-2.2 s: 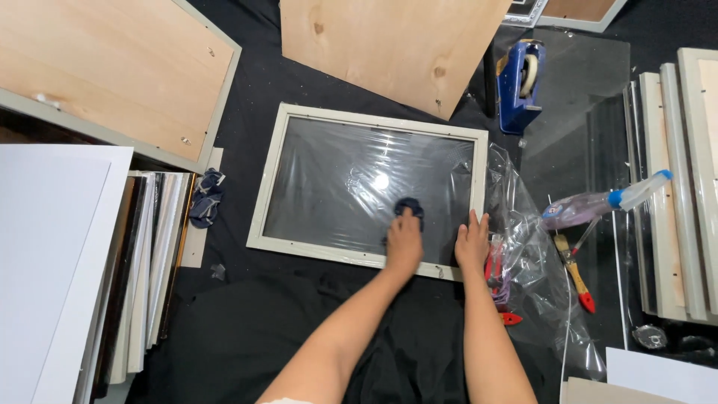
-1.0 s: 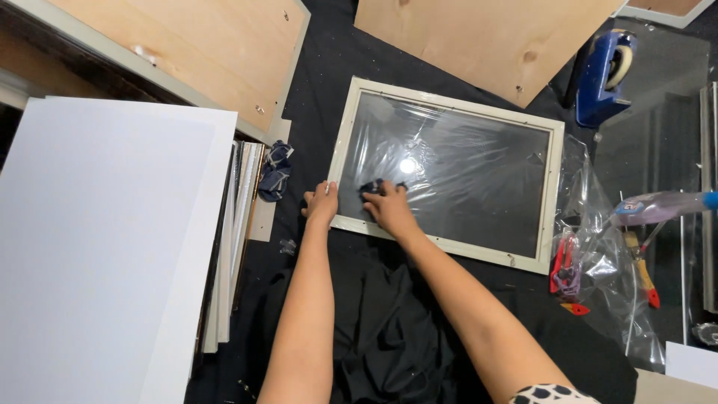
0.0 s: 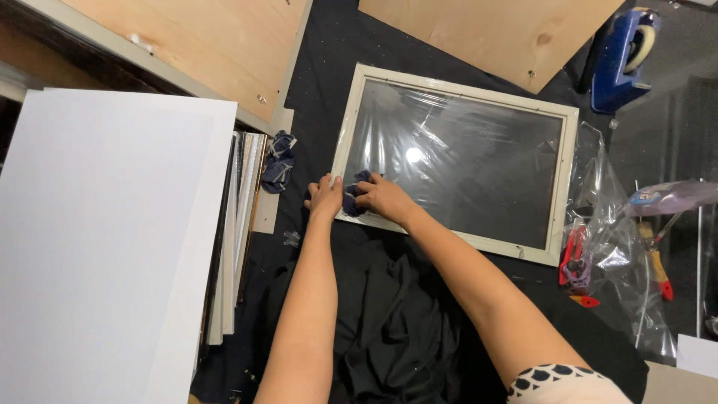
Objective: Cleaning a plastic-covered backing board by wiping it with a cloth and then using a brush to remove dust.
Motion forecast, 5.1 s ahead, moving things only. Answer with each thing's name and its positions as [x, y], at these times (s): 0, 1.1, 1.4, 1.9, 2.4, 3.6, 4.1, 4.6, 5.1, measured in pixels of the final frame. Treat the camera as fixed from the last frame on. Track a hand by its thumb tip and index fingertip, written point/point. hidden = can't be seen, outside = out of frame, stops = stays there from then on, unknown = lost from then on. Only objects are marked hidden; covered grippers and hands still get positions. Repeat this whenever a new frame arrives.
dark blue cloth: [356, 194] [509, 214] [431, 204] [388, 196] [432, 169] [462, 139] [508, 139] [372, 115] [502, 131]
left hand: [338, 174]/[329, 177] [340, 196]/[329, 181] [334, 204]/[330, 186] [333, 206]/[331, 186] [334, 203]/[330, 187] [338, 195]/[332, 175] stops
right hand: [360, 201]/[363, 204] [498, 221]/[499, 212] [382, 200]/[374, 187] [390, 215]/[389, 195] [438, 179]/[430, 162] [468, 150]/[468, 134] [499, 149]/[509, 140] [370, 129]/[368, 113] [500, 143]/[503, 127]

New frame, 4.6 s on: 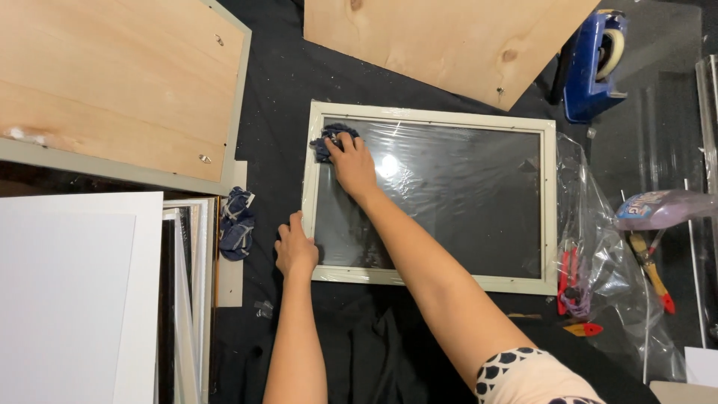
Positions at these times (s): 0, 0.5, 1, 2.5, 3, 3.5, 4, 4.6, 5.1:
dark blue cloth: [333, 140] [477, 141] [521, 140] [517, 265] [529, 248] [517, 157] [489, 160] [472, 263] [456, 197]
plastic-covered cream picture frame: [431, 195] [431, 195] [431, 195] [432, 217] [434, 214] stops
left hand: [308, 239]/[299, 216] [309, 240]/[298, 219] [307, 241]/[297, 220] [303, 240]/[292, 228] [319, 289]/[294, 228] [327, 287]/[291, 231] [327, 289]/[292, 233] [331, 286]/[294, 231] [335, 286]/[294, 231]
right hand: [332, 157]/[328, 140] [477, 155]/[479, 138] [516, 149]/[536, 143] [523, 280]/[527, 285] [538, 255]/[539, 246] [514, 166]/[527, 142] [497, 180]/[483, 155] [478, 293]/[463, 274] [465, 212]/[450, 192]

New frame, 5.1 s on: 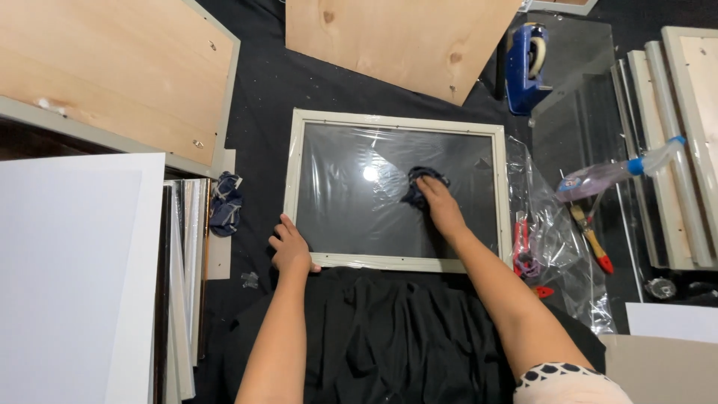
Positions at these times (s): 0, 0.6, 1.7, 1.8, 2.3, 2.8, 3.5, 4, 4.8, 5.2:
dark blue cloth: [423, 185] [416, 153] [396, 143] [396, 135] [353, 190] [331, 199] [322, 209] [324, 127] [325, 191] [336, 229]
right hand: [430, 195]/[416, 179] [413, 163]/[400, 149] [394, 141]/[398, 132] [390, 133]/[391, 123] [347, 200]/[333, 192] [339, 203]/[323, 200] [314, 227]/[301, 215] [321, 138]/[317, 125] [319, 205]/[308, 191] [328, 254]/[318, 248]

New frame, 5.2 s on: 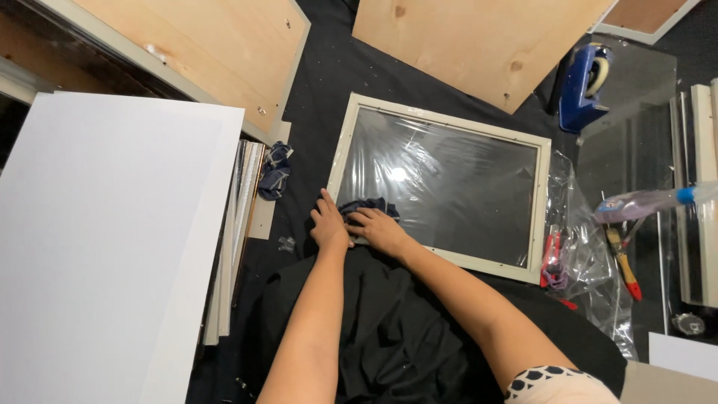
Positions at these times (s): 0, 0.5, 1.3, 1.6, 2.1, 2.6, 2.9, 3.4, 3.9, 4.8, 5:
dark blue cloth: [368, 211] [503, 237] [358, 180] [483, 192] [424, 165] [426, 146] [524, 165] [461, 146] [428, 137] [386, 129] [375, 123]
left hand: [351, 245]/[323, 191] [354, 247]/[324, 198] [354, 254]/[322, 199] [357, 251]/[325, 197] [355, 254]/[328, 193] [355, 256]/[329, 196] stops
right hand: [357, 234]/[348, 227] [507, 247]/[491, 237] [353, 192]/[346, 181] [485, 207]/[480, 191] [414, 178]/[413, 165] [425, 161]/[419, 145] [522, 178]/[526, 161] [449, 153]/[458, 139] [417, 147]/[423, 133] [375, 139]/[374, 124] [364, 134]/[361, 122]

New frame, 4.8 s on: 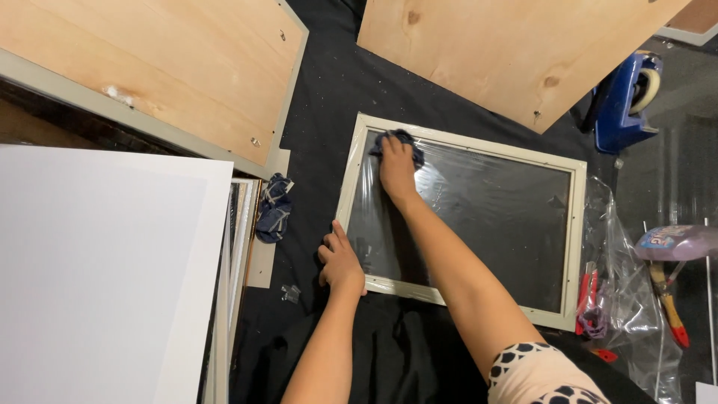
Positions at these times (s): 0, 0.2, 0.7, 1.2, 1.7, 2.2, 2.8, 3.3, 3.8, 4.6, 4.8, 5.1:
dark blue cloth: [397, 146] [384, 140] [568, 202] [436, 270] [645, 311] [598, 296] [629, 333] stops
wooden brush with red-tipped handle: [604, 355] [604, 355] [604, 355] [604, 355] [604, 355] [604, 355] [604, 355] [604, 355] [604, 355] [604, 355] [617, 346] [699, 318]
left hand: [365, 295]/[333, 223] [363, 296]/[332, 223] [363, 295]/[331, 226] [364, 292]/[332, 234] [371, 271]/[361, 232] [442, 277]/[423, 258] [425, 270]/[411, 260] [432, 273]/[420, 261] [423, 265]/[421, 254] [484, 281]/[478, 267] [437, 272]/[431, 259] [366, 231]/[358, 220]
right hand: [384, 156]/[382, 138] [372, 151]/[367, 137] [555, 211]/[566, 197] [434, 271]/[415, 258] [631, 303]/[640, 284] [589, 287]/[586, 278] [610, 357]/[615, 348] [626, 384]/[636, 358] [643, 352]/[645, 336] [585, 354]/[593, 349] [622, 368]/[633, 358] [687, 354]/[695, 330]

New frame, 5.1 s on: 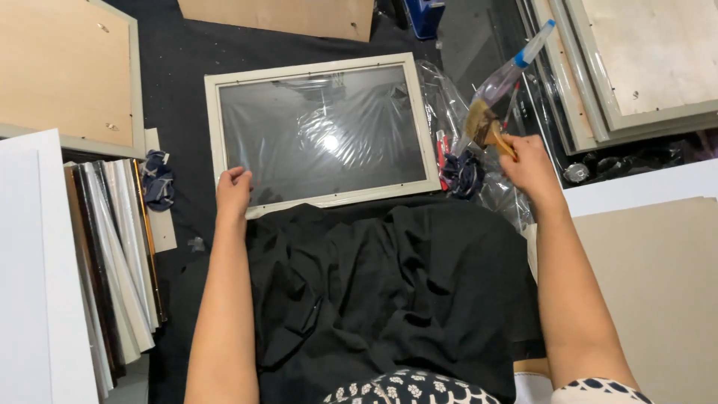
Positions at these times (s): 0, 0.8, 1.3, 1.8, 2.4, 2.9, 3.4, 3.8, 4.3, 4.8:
wooden brush with red-tipped handle: [489, 129] [385, 150] [383, 147] [363, 146] [335, 145] [217, 180] [203, 163] [240, 132] [256, 163] [358, 114]
left hand: [248, 174]/[241, 170] [361, 230]/[352, 234] [225, 190]/[226, 187] [216, 188]/[219, 185] [214, 188]/[216, 185] [209, 189]/[210, 186] [183, 192]/[187, 191] [186, 191]/[189, 190] [193, 189]/[197, 188] [202, 184]/[206, 181]
right hand: [501, 162]/[503, 143] [392, 152]/[401, 148] [397, 149]/[404, 151] [364, 169]/[374, 172] [379, 138]/[386, 139] [262, 179]/[271, 176] [253, 172]/[260, 168] [307, 147]/[308, 138] [287, 187]/[290, 182] [382, 137]/[388, 125]

